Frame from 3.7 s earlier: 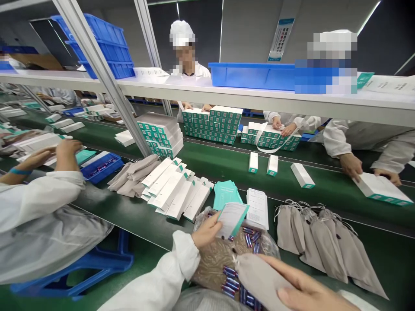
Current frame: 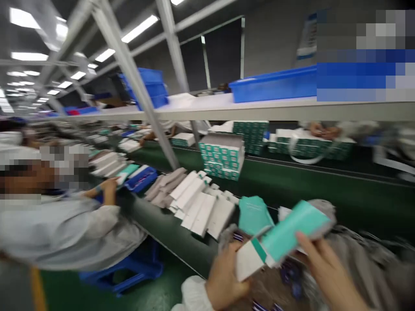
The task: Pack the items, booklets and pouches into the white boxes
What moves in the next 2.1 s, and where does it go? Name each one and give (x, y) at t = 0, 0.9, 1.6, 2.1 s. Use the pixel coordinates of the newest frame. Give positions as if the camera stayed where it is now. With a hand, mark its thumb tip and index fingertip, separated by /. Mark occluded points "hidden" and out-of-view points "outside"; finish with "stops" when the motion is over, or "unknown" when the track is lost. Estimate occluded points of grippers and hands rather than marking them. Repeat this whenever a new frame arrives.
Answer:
white box with teal end: (250, 257) (268, 287) (267, 309) (275, 301)
left hand: (251, 285)/(248, 247) (273, 304)/(266, 265) (274, 283)/(263, 256) (282, 298)/(268, 253)

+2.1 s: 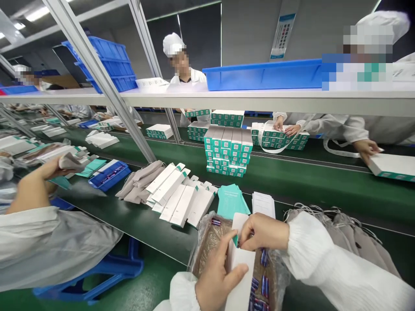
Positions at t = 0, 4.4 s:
white box with teal end: (240, 270) (199, 150)
left hand: (245, 266)/(237, 232) (227, 222)/(228, 217)

